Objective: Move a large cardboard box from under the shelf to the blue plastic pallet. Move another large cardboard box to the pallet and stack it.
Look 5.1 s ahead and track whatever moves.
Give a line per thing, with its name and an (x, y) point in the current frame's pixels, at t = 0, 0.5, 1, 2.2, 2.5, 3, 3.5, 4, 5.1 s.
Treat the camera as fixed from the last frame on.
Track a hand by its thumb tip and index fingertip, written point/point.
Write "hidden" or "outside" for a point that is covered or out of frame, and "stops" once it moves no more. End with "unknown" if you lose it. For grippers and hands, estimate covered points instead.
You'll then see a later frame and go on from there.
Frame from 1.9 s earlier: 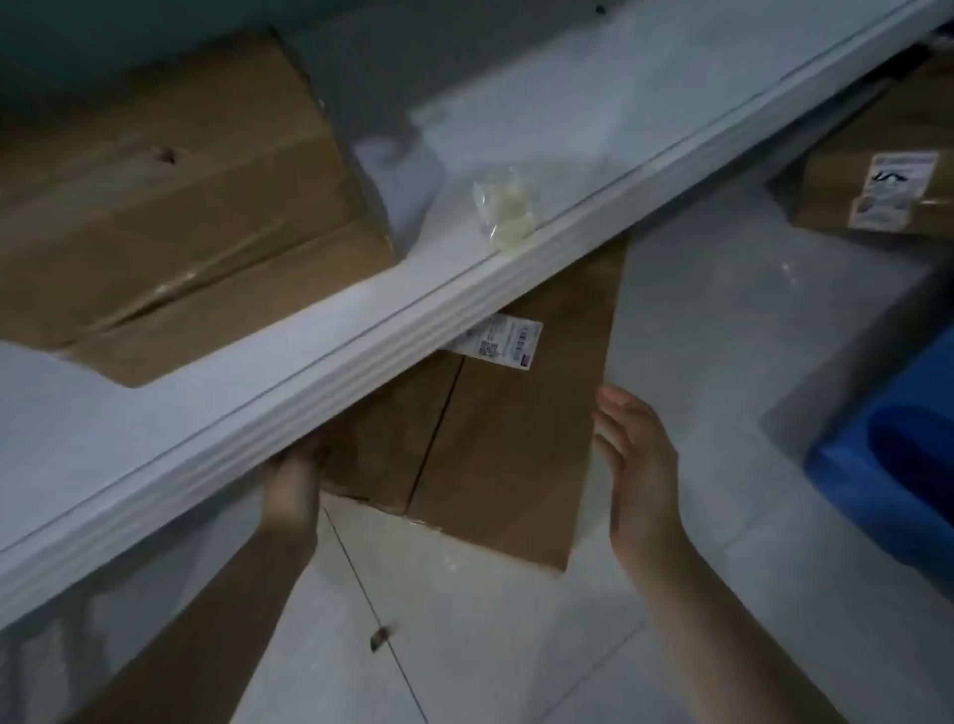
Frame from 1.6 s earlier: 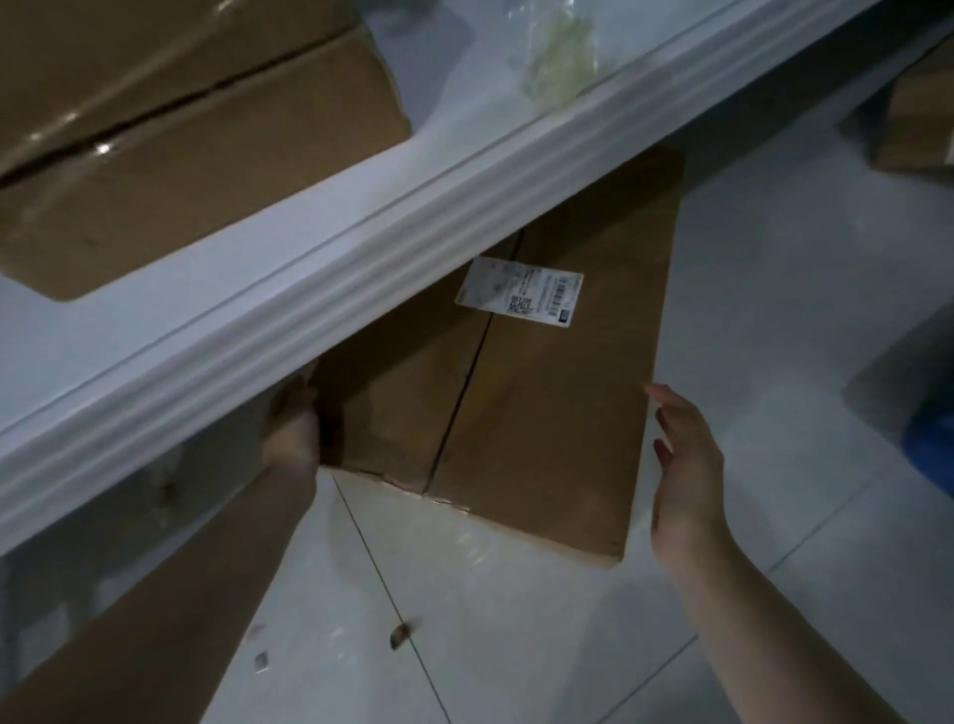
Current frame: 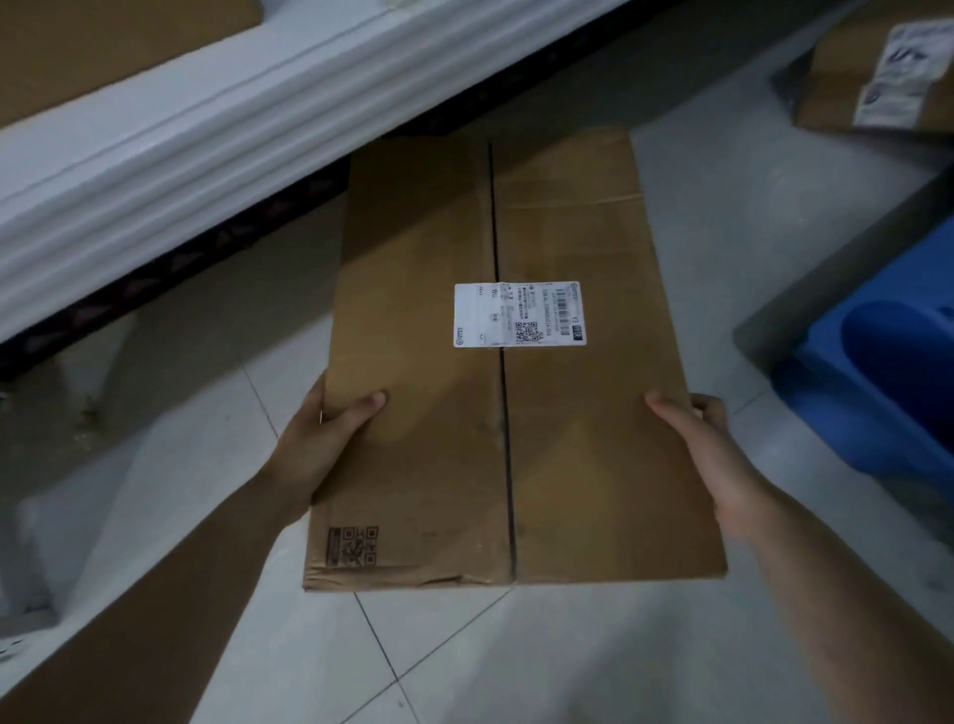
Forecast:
large taped cardboard box with white label and QR code: (504, 358) (750, 461) hidden hidden hidden outside outside outside outside
left hand: (390, 387)/(368, 365) (526, 451)/(430, 360) unknown
right hand: (643, 389)/(663, 397) outside unknown

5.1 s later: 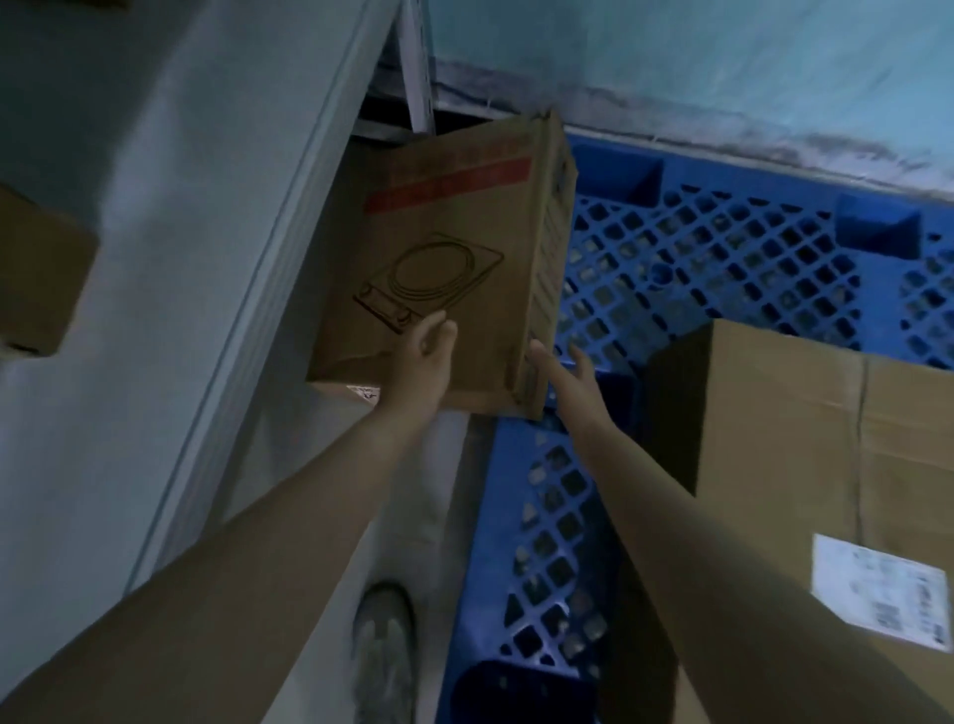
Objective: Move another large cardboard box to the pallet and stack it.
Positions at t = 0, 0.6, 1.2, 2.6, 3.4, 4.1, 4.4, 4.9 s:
induction cooker box with red print: (447, 269) (444, 263) (540, 246) outside (937, 634) outside stops
left hand: (453, 321)/(448, 310) (495, 363)/(471, 321) (489, 306)/(403, 294) outside/(826, 518) outside/(810, 702) unknown
right hand: (532, 343)/(570, 346) (498, 339)/(544, 331) (697, 325)/(720, 312) outside outside unknown

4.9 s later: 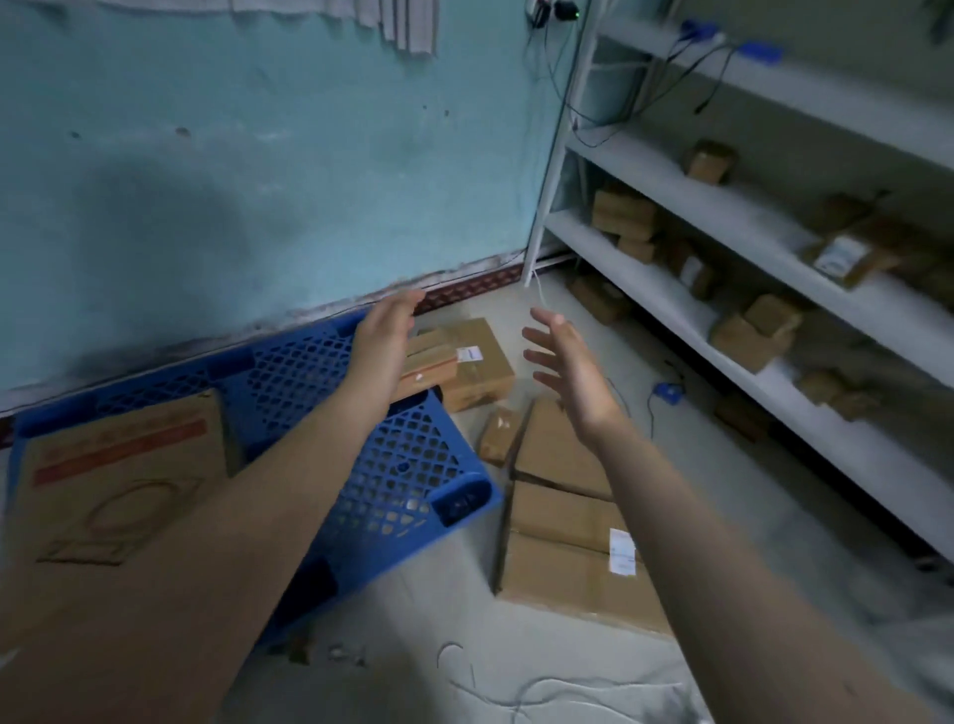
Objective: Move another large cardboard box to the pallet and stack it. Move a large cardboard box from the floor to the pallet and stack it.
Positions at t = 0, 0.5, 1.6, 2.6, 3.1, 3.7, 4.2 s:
long taped cardboard box with white and yellow label: (584, 555) (584, 555) (584, 555) (577, 569) (607, 554) (641, 454) (509, 351)
left hand: (414, 294)/(426, 289) (580, 325)/(585, 326) (601, 476)/(604, 479) (589, 508)/(588, 499) (609, 493)/(603, 475) (637, 394)/(602, 382) (463, 305)/(432, 305)
right hand: (554, 313)/(531, 308) (669, 342)/(640, 340) (649, 559)/(647, 556) (626, 599)/(620, 622) (671, 567)/(671, 589) (733, 447)/(748, 470) (591, 294)/(616, 303)

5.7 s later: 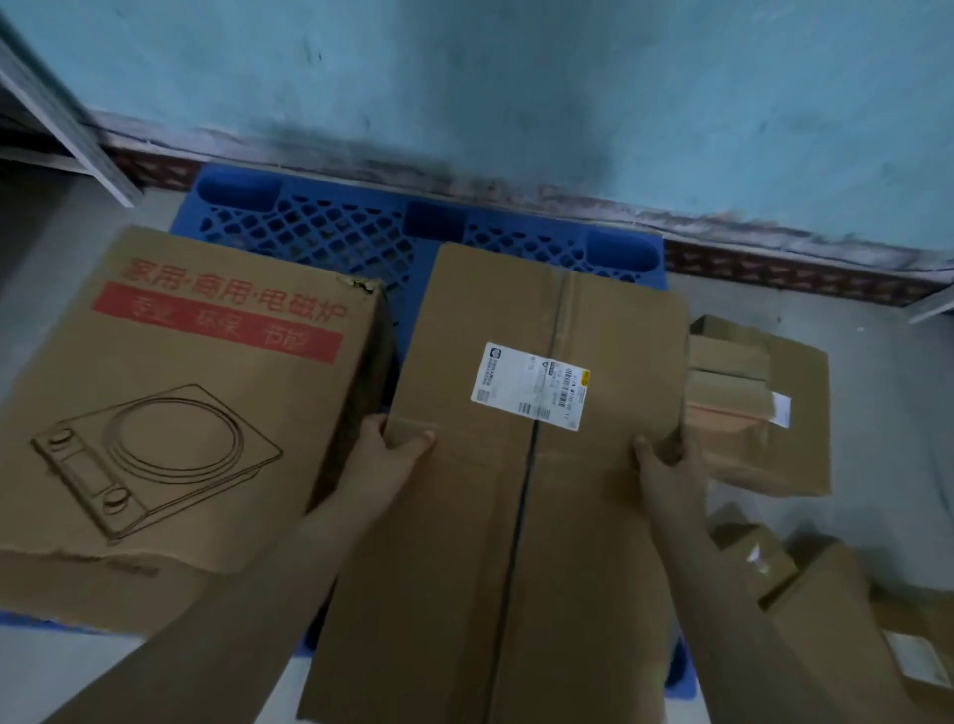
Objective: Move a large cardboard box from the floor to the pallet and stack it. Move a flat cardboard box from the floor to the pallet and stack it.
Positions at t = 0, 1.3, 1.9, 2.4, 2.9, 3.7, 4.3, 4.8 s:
long taped cardboard box with white and yellow label: (522, 485) (487, 355) stops
flat Huawei cardboard box: (835, 634) (835, 634) (835, 634) (835, 634) (835, 634) (835, 634) (841, 681) outside
left hand: (430, 426)/(395, 410) (465, 403)/(467, 386) outside unknown
right hand: (637, 436)/(673, 417) (545, 424)/(550, 410) outside unknown

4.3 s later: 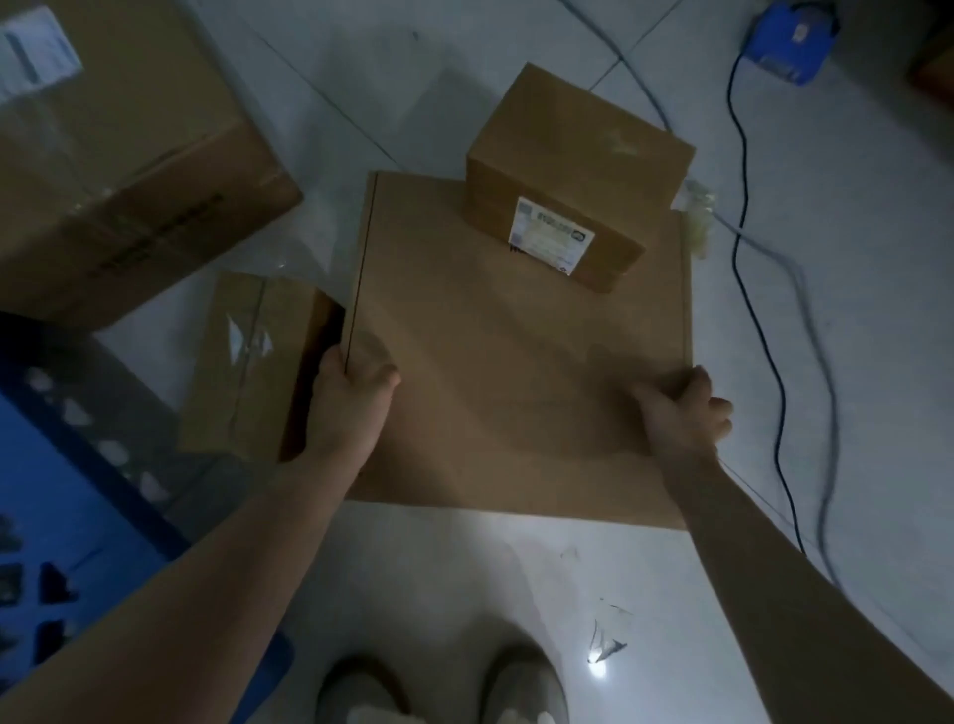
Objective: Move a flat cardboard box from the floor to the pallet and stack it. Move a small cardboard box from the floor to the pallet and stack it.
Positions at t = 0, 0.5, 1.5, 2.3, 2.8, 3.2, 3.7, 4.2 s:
flat Huawei cardboard box: (519, 355) (518, 395) hidden outside outside outside outside outside
left hand: (393, 364)/(349, 339) (293, 364)/(256, 334) unknown
right hand: (631, 384)/(694, 367) (722, 397)/(782, 381) unknown

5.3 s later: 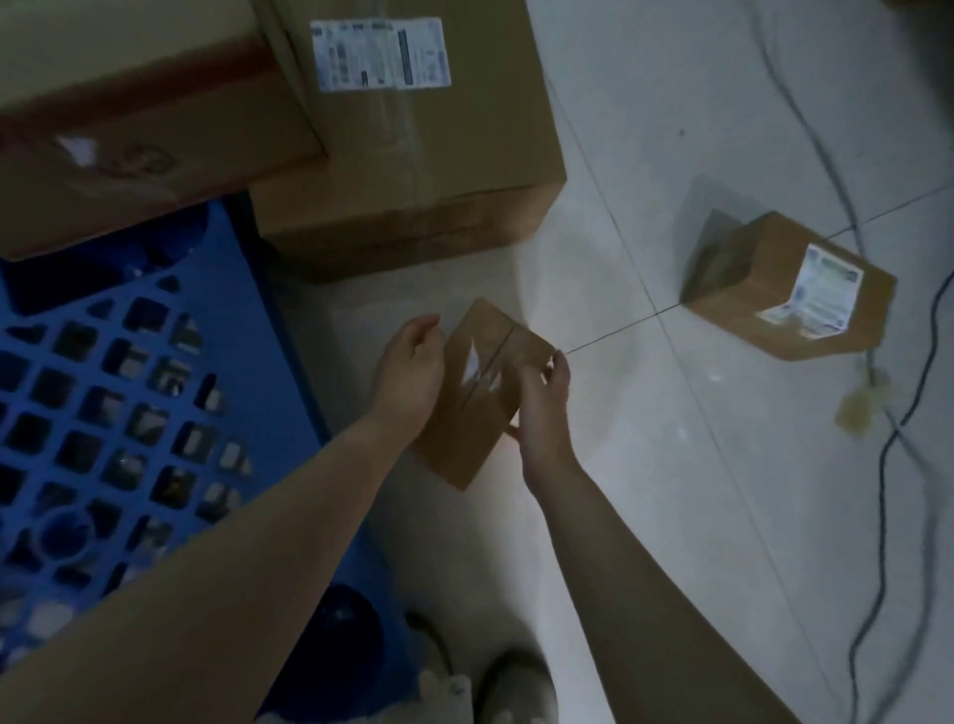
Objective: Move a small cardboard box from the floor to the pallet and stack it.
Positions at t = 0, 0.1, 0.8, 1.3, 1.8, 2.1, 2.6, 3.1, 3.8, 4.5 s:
small plain cardboard box with clear tape: (480, 388) (479, 391) hidden hidden hidden hidden hidden outside hidden hidden
right hand: (510, 355)/(545, 338) (494, 356)/(524, 345) unknown

